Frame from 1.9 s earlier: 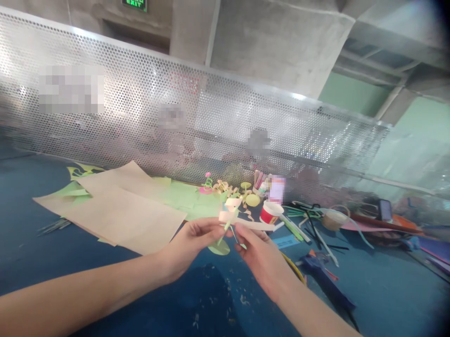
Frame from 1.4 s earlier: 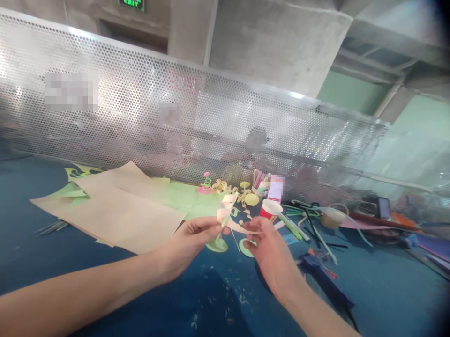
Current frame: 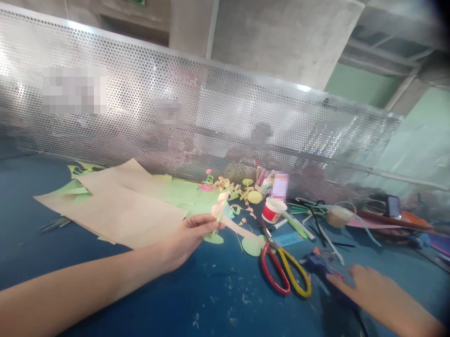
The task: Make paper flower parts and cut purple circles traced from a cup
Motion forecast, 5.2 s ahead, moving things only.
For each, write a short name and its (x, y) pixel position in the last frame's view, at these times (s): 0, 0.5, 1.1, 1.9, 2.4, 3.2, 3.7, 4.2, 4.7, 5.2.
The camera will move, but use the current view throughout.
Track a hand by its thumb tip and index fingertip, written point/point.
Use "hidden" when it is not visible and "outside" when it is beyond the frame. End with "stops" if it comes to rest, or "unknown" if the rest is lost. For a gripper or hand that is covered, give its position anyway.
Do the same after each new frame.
green paper stem with round base and peach spiral strip: (220, 214) (222, 212) (225, 216) (226, 217) (227, 219) (230, 221) (235, 232) (237, 231) (238, 231) (228, 221)
blue hot glue gun: (328, 270) (314, 263) (277, 245) (278, 244) (277, 246) (320, 256) (330, 276) stops
left hand: (220, 224)/(221, 224) (219, 221)/(220, 222) (222, 227)/(224, 225) (224, 229)/(226, 228) (224, 231)/(226, 230) (227, 234)/(228, 233) (232, 247)/(236, 245) (232, 247)/(235, 243) (234, 249)/(233, 243) (225, 237)/(223, 236)

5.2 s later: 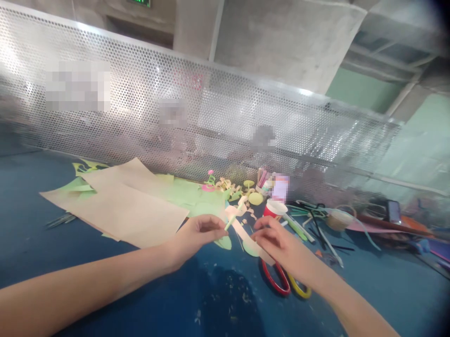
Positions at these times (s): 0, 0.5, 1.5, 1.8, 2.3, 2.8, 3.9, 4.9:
green paper stem with round base and peach spiral strip: (231, 219) (229, 239) (246, 233) (241, 221) (236, 219) (235, 219) (235, 220) (232, 210)
left hand: (229, 235)/(226, 234) (222, 241)/(224, 241) (233, 249)/(228, 218) (232, 241)/(230, 221) (231, 236)/(229, 216) (232, 235)/(234, 230) (233, 240)/(234, 238) (229, 224)/(228, 227)
right hand: (257, 228)/(249, 229) (237, 258)/(233, 261) unknown

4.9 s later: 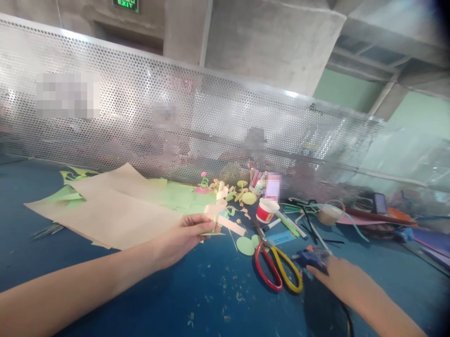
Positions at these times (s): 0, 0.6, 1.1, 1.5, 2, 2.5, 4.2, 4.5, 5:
green paper stem with round base and peach spiral strip: (218, 212) (218, 213) (221, 218) (223, 221) (224, 221) (224, 222) (226, 222) stops
blue hot glue gun: (314, 262) (335, 238) (269, 247) (266, 248) (268, 247) (269, 251) hidden (316, 263) (316, 263)
left hand: (214, 225)/(214, 228) (214, 227)/(215, 229) (217, 234)/(218, 238) (219, 240)/(220, 241) (219, 240)/(221, 241) (220, 241)/(222, 242) (222, 240)/(223, 241) (224, 243)/(226, 244) (223, 237)/(221, 222)
right hand: (310, 262)/(321, 270) (328, 255)/(320, 250) (262, 266)/(260, 281) (259, 267)/(263, 289) (260, 266)/(267, 290) (261, 268)/(272, 295) unknown

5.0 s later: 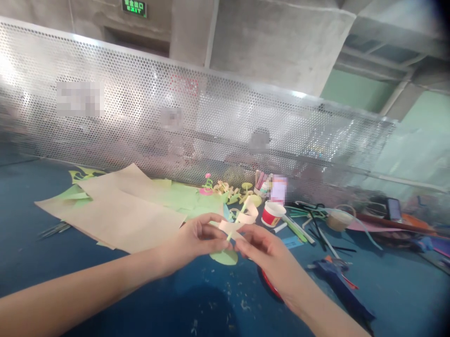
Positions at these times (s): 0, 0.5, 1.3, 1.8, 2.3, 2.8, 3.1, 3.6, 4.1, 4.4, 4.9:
green paper stem with round base and peach spiral strip: (235, 226) (235, 226) (236, 230) (221, 217) (221, 250) (235, 277) (241, 281) (238, 260) (237, 241) (231, 228) (231, 227)
left hand: (230, 244)/(228, 227) (230, 246)/(230, 237) (230, 252)/(225, 245) (221, 235)/(220, 235) (216, 253)/(221, 252) (220, 269)/(223, 267) (221, 280)/(223, 270) (224, 273)/(226, 261) (227, 256)/(228, 246) (225, 249)/(226, 239) (227, 244)/(228, 242)
right hand: (237, 239)/(232, 234) (237, 241)/(231, 233) (235, 235)/(232, 239) (251, 236)/(240, 226) (228, 265)/(227, 274) (218, 259)/(219, 264) (222, 254)/(224, 249) (233, 251)/(230, 245) (230, 247)/(229, 242) (229, 244)/(230, 244) (229, 242)/(226, 239)

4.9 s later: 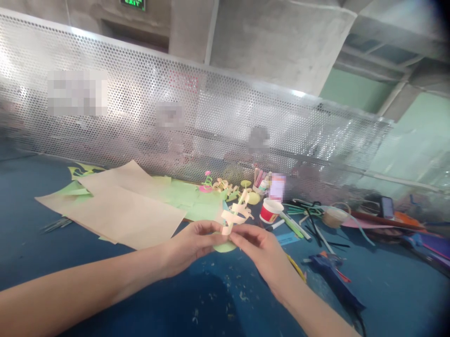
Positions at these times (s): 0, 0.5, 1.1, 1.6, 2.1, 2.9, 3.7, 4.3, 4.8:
green paper stem with round base and peach spiral strip: (232, 220) (233, 219) (229, 217) (226, 226) (226, 239) (232, 247) (232, 243) stops
left hand: (229, 235)/(229, 234) (229, 236)/(230, 234) (225, 238)/(224, 239) (225, 247)/(227, 251) (224, 259)/(223, 264) (226, 268)/(228, 270) (223, 255)/(222, 255) (223, 256)/(223, 256) (225, 261)/(226, 264)
right hand: (231, 234)/(227, 231) (231, 233)/(229, 232) (231, 234)/(228, 236) (228, 245)/(225, 247) (235, 248)/(234, 254) (243, 246)/(236, 244) (257, 243)/(245, 235) (247, 245)/(241, 238) (245, 244)/(238, 239)

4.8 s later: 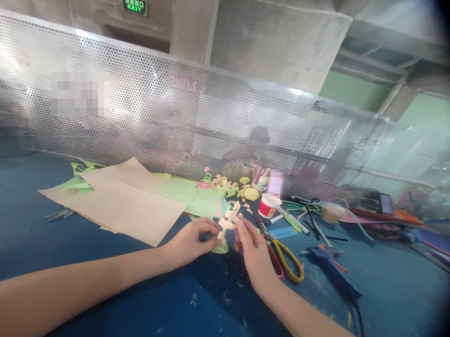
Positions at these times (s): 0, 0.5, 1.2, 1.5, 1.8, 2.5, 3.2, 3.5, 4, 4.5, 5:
green paper stem with round base and peach spiral strip: (227, 224) (227, 224) (227, 226) (227, 226) (227, 228) (228, 226) (228, 227) (228, 227) (223, 216) stops
right hand: (240, 223)/(233, 221) (241, 223)/(233, 218) (239, 223)/(233, 219) (239, 223)/(234, 221) (239, 222)/(233, 226) (234, 226)/(225, 227) (230, 228)/(226, 235) (232, 228)/(223, 224) (232, 227)/(226, 224) (225, 232)/(223, 234) (224, 233)/(223, 234)

